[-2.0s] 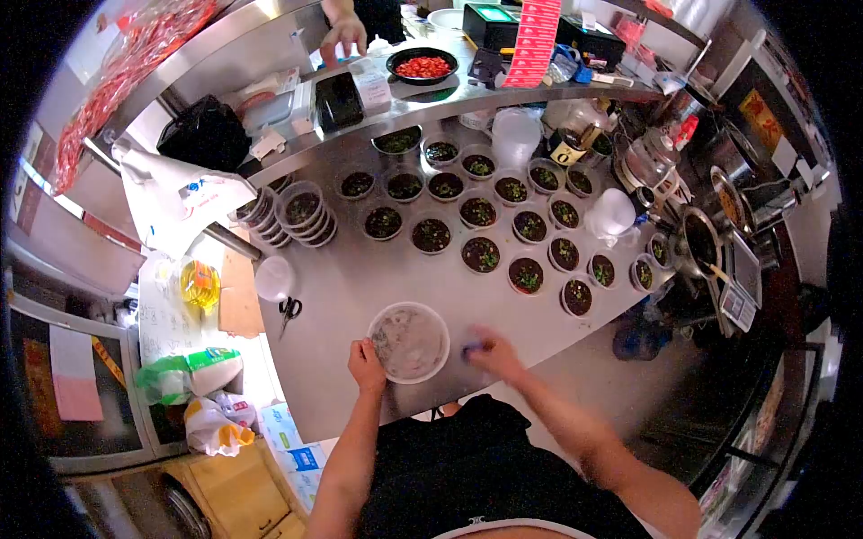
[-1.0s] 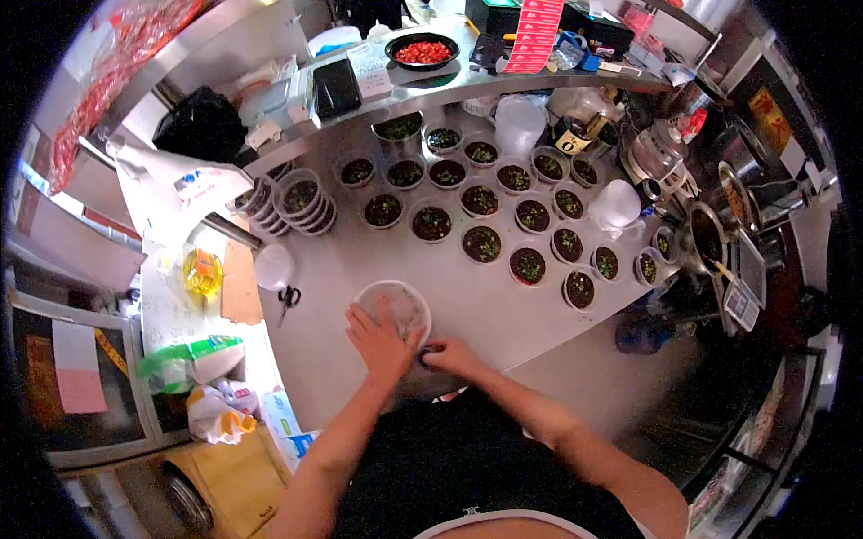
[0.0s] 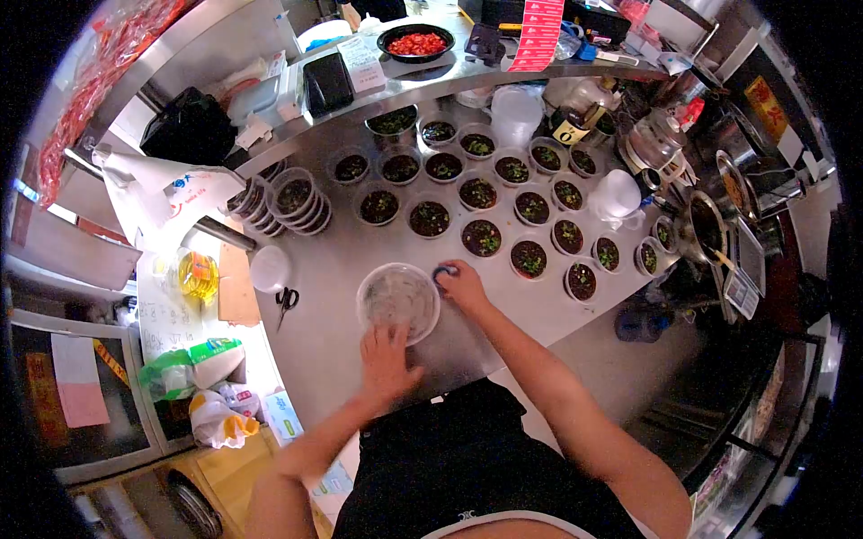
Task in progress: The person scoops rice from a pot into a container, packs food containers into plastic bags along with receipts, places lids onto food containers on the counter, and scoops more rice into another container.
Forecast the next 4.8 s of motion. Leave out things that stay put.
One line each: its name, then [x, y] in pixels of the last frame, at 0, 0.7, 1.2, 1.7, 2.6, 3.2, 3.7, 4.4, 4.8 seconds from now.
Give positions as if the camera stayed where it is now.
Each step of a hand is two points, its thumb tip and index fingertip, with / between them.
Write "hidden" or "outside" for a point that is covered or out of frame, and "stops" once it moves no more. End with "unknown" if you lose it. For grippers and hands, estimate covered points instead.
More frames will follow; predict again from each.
round lidded food container: [398, 303] [396, 288] [404, 291] [405, 290] stops
small blue tape roll: [444, 274] [446, 287] [448, 297] [432, 340] [488, 298] stops
long paper receipt: [363, 65] [363, 65] [363, 65] [363, 65] [363, 65] [313, 397] [249, 386] [247, 371] [253, 357]
left hand: [422, 365]/[404, 314] [423, 297]/[364, 278] [427, 336]/[406, 280] [437, 303]/[396, 261] [357, 116]/[356, 108] [278, 338]/[298, 357] [169, 341]/[176, 361] [171, 334]/[170, 282] [198, 317]/[205, 287]
right hand: [438, 278]/[441, 268] [394, 360]/[385, 348] [448, 304]/[441, 300] [434, 342]/[425, 331] [495, 307]/[493, 283] [354, 393]/[338, 366] [316, 424]/[309, 398] [318, 425]/[307, 386] [326, 422]/[305, 387]

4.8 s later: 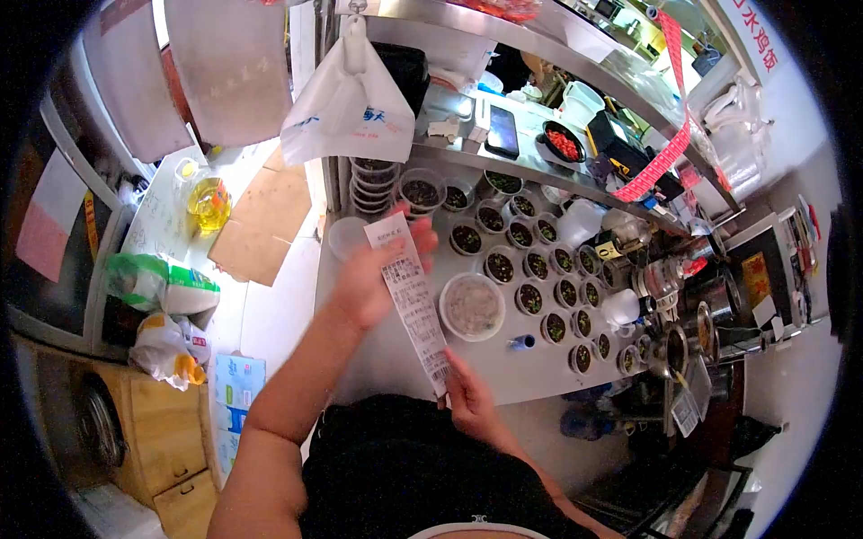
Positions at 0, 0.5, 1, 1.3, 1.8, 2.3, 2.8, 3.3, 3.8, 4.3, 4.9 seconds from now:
long paper receipt: [413, 302] [431, 322] stops
white printed plastic bag: [351, 108] [351, 108] [356, 103] [367, 117] [350, 121] [356, 221] [368, 387] [417, 388] [400, 398] [389, 395] [385, 398]
left hand: [402, 239]/[414, 219] [335, 198]/[330, 188] [387, 143]/[384, 127] [366, 171]/[363, 171] [377, 155]/[357, 125] [358, 278]/[353, 271] [361, 368]/[360, 324] [380, 411]/[387, 406] [381, 398]/[381, 394] [360, 390]/[361, 369] [349, 411]/[341, 401]
right hand: [444, 384]/[445, 346] [439, 362]/[441, 349] [465, 390]/[483, 373] [463, 400]/[476, 384] [380, 385]/[379, 360] [441, 392]/[441, 381] [398, 400]/[370, 372] [444, 374]/[457, 376] [441, 419]/[447, 421] [416, 390]/[412, 358] [490, 345]/[485, 343]

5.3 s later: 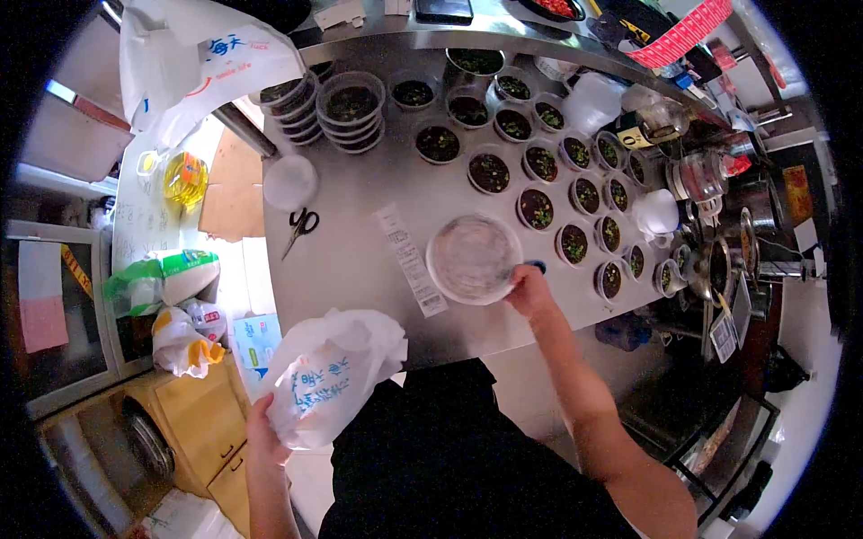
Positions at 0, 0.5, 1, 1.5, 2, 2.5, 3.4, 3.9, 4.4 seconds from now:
round lidded food container: [475, 259] [402, 360] [347, 357] [372, 346] [398, 337] [395, 338] [373, 328] stops
long paper receipt: [410, 260] [410, 260] [410, 260] [410, 260] [410, 260] [410, 260] [417, 257] [410, 261] [426, 251]
white printed plastic bag: [330, 377] [529, 330] [388, 330] [341, 360] [356, 343] [389, 344] [358, 343] stops
left hand: [267, 395]/[286, 385] [359, 362]/[384, 351] [294, 370]/[298, 368] [266, 366]/[265, 365] [290, 350]/[288, 349] [369, 399]/[363, 394] [265, 418]/[237, 400] [296, 440]/[274, 431] [302, 437]/[320, 443]
right hand: [510, 276]/[503, 272] [474, 366]/[457, 358] [382, 355]/[383, 355] [398, 360]/[394, 339] [410, 401]/[410, 377] [373, 372]/[353, 354] [446, 275]/[456, 267] [430, 287]/[450, 281] [445, 274]/[457, 274]

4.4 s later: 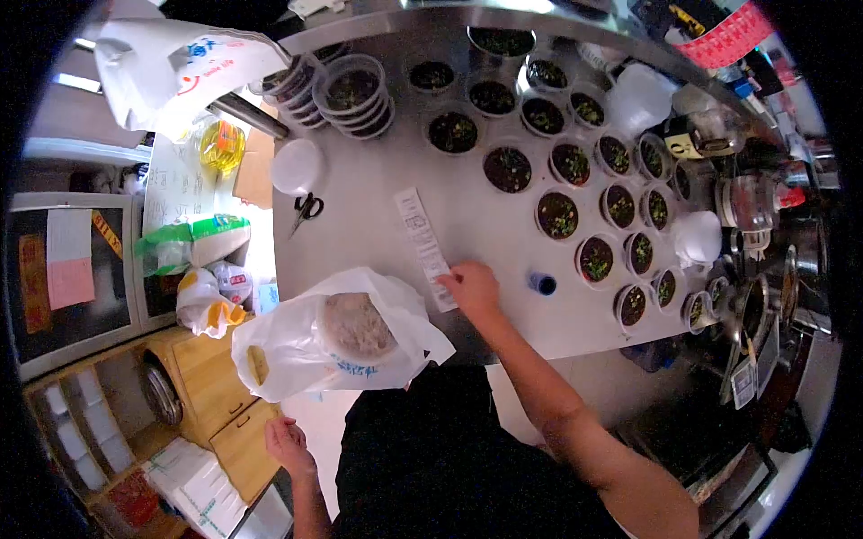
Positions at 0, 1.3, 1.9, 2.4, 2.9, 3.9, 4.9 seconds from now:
long paper receipt: [427, 249] [148, 440] [150, 481] [181, 514] [182, 520] stops
white rice paddle: hidden hidden [146, 481] [146, 481] [146, 486] [154, 406] [162, 396]
clear rectangular plastic container: hidden hidden hidden hidden [153, 469] [150, 470] [181, 454]
round steel pot lid: hidden [161, 397] [161, 397] [161, 397] [161, 397] [157, 397] [129, 397]
left hand: [273, 418]/[290, 426] [157, 463]/[160, 460] [146, 479]/[149, 477] [179, 513]/[183, 511] [172, 516]/[177, 524] [145, 485]/[143, 461] [176, 468]/[175, 449]
right hand: [440, 278]/[456, 278] [147, 452]/[149, 448] [102, 406]/[100, 403] [123, 453]/[121, 454] [146, 479]/[145, 477] [155, 401]/[152, 395] [158, 385]/[159, 383]

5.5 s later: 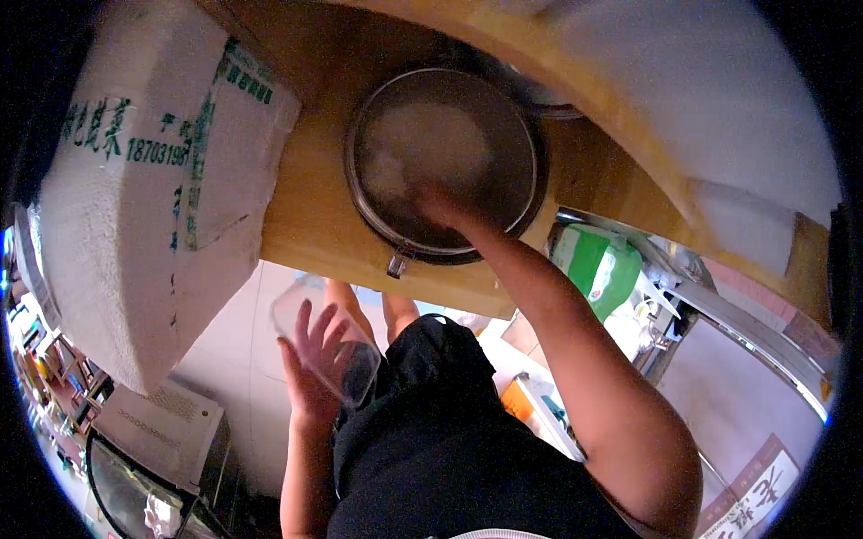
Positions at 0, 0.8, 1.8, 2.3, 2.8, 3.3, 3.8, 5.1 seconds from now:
white rice paddle: [392, 181] hidden [496, 208] [574, 217] [498, 153] [462, 168] [417, 189] [516, 213]
clear rectangular plastic container: [325, 342] [387, 211] [437, 195] [495, 199] [381, 179] [294, 265] [341, 226] [427, 162]
left hand: [276, 333]/[310, 299] [342, 207]/[384, 187] [397, 169]/[451, 159] [408, 108]/[440, 116] [346, 171]/[394, 164] [236, 251]/[291, 222] [294, 208]/[341, 193] [386, 138]/[449, 142]
right hand: [417, 198]/[422, 198] [462, 166]/[465, 162] [508, 274]/[523, 261] [530, 262]/[527, 256] [482, 199]/[488, 195] [414, 175]/[422, 171] [447, 242]/[452, 237] [538, 273]/[510, 285]

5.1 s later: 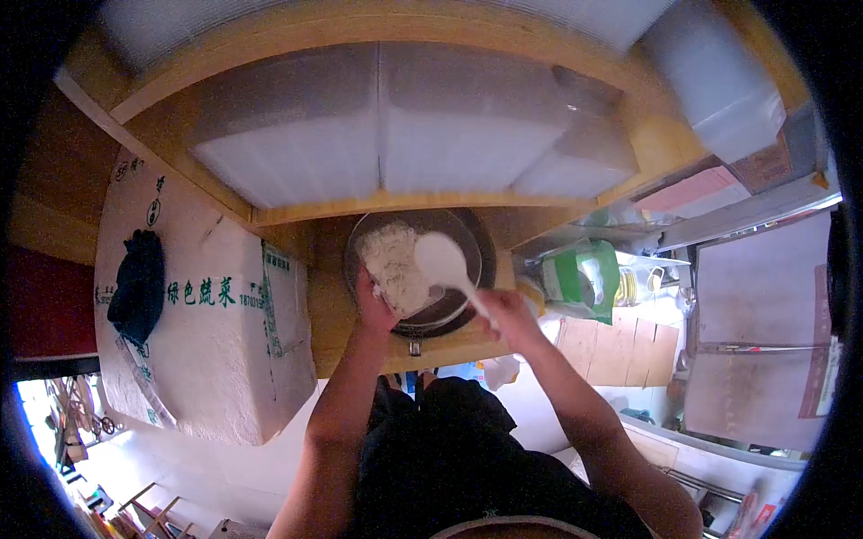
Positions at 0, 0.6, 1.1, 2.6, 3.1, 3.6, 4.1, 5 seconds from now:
white rice paddle: [445, 265] [411, 291] [408, 269] [428, 273] [427, 268] [428, 267] [430, 302] [427, 292]
clear rectangular plastic container: [396, 267] [389, 266] [387, 278] [390, 273] [415, 289] [419, 291] [391, 264] [373, 261]
left hand: [362, 262]/[397, 248] [347, 258]/[388, 247] [341, 261]/[380, 252] [343, 264]/[385, 247] [373, 259]/[408, 253] [381, 262]/[417, 256] [356, 254]/[389, 239] [336, 256]/[367, 235]
right hand: [477, 290]/[471, 309] [449, 315]/[448, 323] [437, 300]/[441, 315] [456, 303]/[461, 320] [461, 296]/[459, 312] [464, 290]/[465, 308] [468, 322]/[470, 336] [467, 310]/[467, 328]

